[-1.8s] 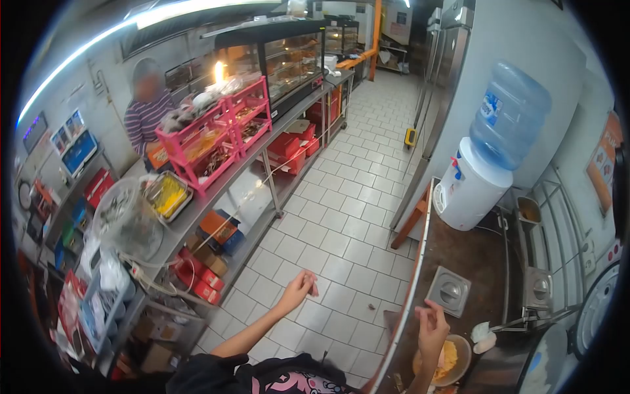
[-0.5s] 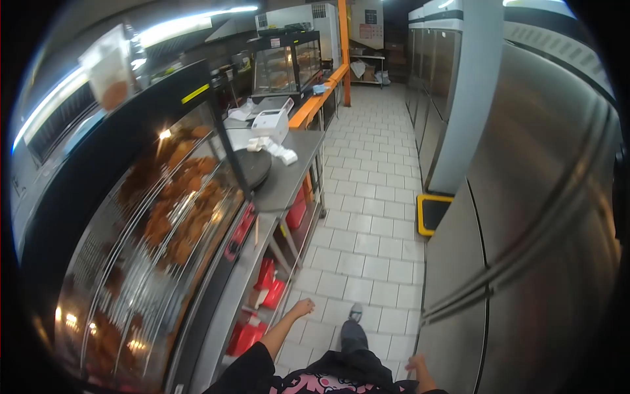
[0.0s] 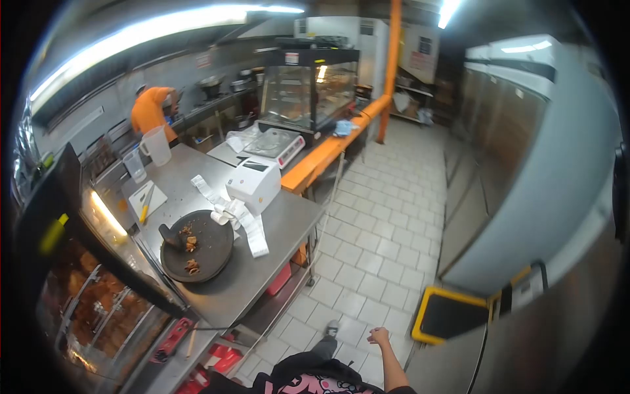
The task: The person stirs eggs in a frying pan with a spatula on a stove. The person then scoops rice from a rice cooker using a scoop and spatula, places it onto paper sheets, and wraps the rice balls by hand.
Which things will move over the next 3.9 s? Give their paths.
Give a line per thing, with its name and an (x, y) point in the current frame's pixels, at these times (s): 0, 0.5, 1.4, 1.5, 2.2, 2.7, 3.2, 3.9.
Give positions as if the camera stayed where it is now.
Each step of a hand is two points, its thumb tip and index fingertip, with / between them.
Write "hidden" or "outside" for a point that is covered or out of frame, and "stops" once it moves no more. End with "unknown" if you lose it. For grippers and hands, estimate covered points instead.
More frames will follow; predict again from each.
left hand: (254, 369)/(250, 372) (378, 214)/(376, 215) (380, 166)/(377, 168) (392, 147)/(392, 149) (386, 136)/(386, 137) (404, 104)/(404, 105) (390, 111)/(390, 112) (369, 88)/(370, 89)
right hand: (371, 333)/(371, 335) (422, 280)/(425, 281) (420, 154)/(418, 156) (425, 138)/(422, 140) (425, 78)/(422, 77) (418, 71)/(415, 69) (407, 66)/(405, 65) (379, 61)/(379, 60)

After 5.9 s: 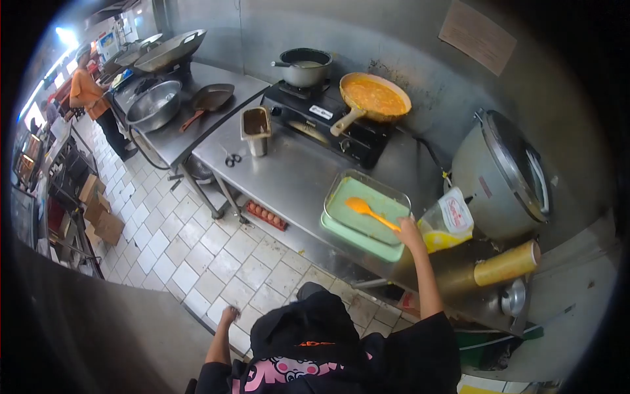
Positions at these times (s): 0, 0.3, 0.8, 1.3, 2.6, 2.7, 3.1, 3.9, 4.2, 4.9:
orange spatula: (374, 215) (374, 210) (415, 94) (385, 101) (392, 95) (399, 98) (403, 94) (391, 84) (402, 82) (381, 82)
left hand: (238, 310)/(238, 312) (269, 204)/(273, 207) (332, 115)/(342, 131) (346, 113)/(349, 126) (346, 115)/(347, 126) stops
right hand: (395, 230)/(398, 222) (395, 222)/(397, 218) (436, 102)/(431, 94) (396, 100)/(395, 100) (405, 96)/(406, 96) (409, 102)/(409, 103) (413, 99)/(409, 95) (409, 92)/(405, 85) (414, 88)/(415, 85) (394, 85)/(392, 81)

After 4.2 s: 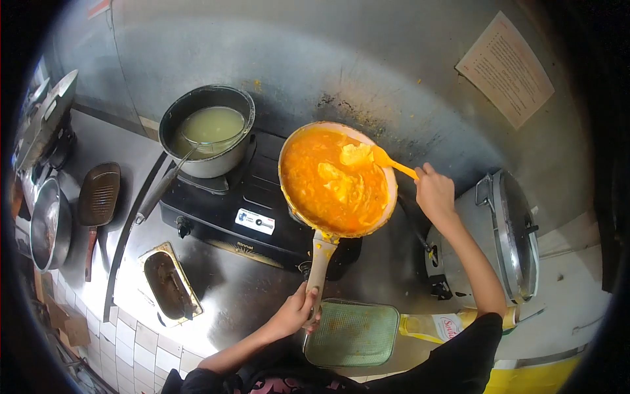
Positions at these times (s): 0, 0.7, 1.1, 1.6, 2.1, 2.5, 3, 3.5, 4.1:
orange spatula: (396, 164) (350, 148) (343, 186) (388, 151) (405, 199) (359, 217) (337, 185) (386, 208) (320, 196)
right hand: (419, 182)/(421, 175) (374, 156)/(370, 146) (386, 186)/(374, 178) (418, 165)/(409, 154) (428, 197)/(418, 190) (383, 222)/(380, 219) (353, 191)/(354, 204) (421, 196)/(411, 195) (343, 210)/(341, 207)

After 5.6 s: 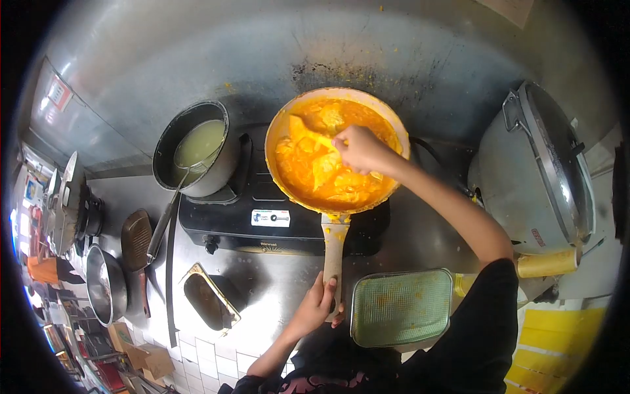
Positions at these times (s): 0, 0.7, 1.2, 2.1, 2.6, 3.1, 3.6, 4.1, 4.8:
orange spatula: (317, 137) (378, 195) (345, 145) (389, 166) (393, 160) (335, 166) (399, 136) (368, 134) (387, 127)
frying pan with beige handle: (337, 152) (333, 154) (327, 155) (323, 156) stops
right hand: (333, 143)/(334, 149) (408, 178)/(411, 175) (358, 165)/(361, 166) (398, 142)/(401, 134) (415, 167)/(405, 158) (393, 196)/(368, 176) (428, 143)/(417, 130) (383, 141)/(376, 129) (416, 139)/(406, 121)

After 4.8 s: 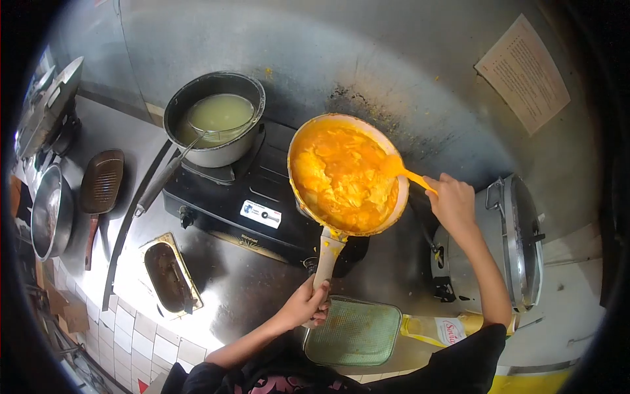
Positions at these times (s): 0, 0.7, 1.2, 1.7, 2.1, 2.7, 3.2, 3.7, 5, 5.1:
orange spatula: (411, 175) (373, 147) (341, 150) (415, 151) (413, 195) (337, 197) (380, 166) (368, 225) (401, 183) (403, 213)
right hand: (429, 193)/(427, 177) (395, 166)/(391, 151) (386, 153)/(378, 146) (440, 153)/(437, 152) (440, 185)/(436, 182) (371, 206)/(371, 218) (412, 173)/(411, 188) (386, 228)/(397, 229) (434, 178)/(443, 179) (434, 203)/(440, 201)

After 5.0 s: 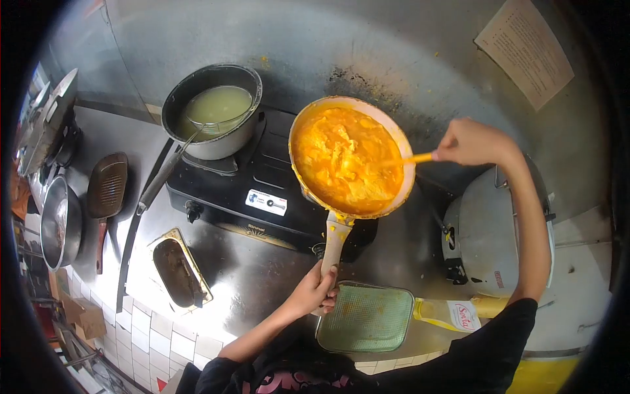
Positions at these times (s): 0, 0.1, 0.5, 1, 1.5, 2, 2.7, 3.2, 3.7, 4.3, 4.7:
orange spatula: (405, 162) (409, 193) (373, 187) (367, 139) (402, 152) (378, 141) (362, 158) (364, 153) (344, 163) (381, 154) (362, 143)
right hand: (439, 156)/(448, 156) (441, 181)/(446, 179) (389, 203)/(400, 203) (388, 160)/(400, 165) (416, 167)/(423, 162) (398, 160)/(402, 158) (377, 171)/(381, 163) (388, 172)/(393, 164) (378, 190)/(379, 173) (401, 170)/(406, 159) (383, 161)/(386, 150)

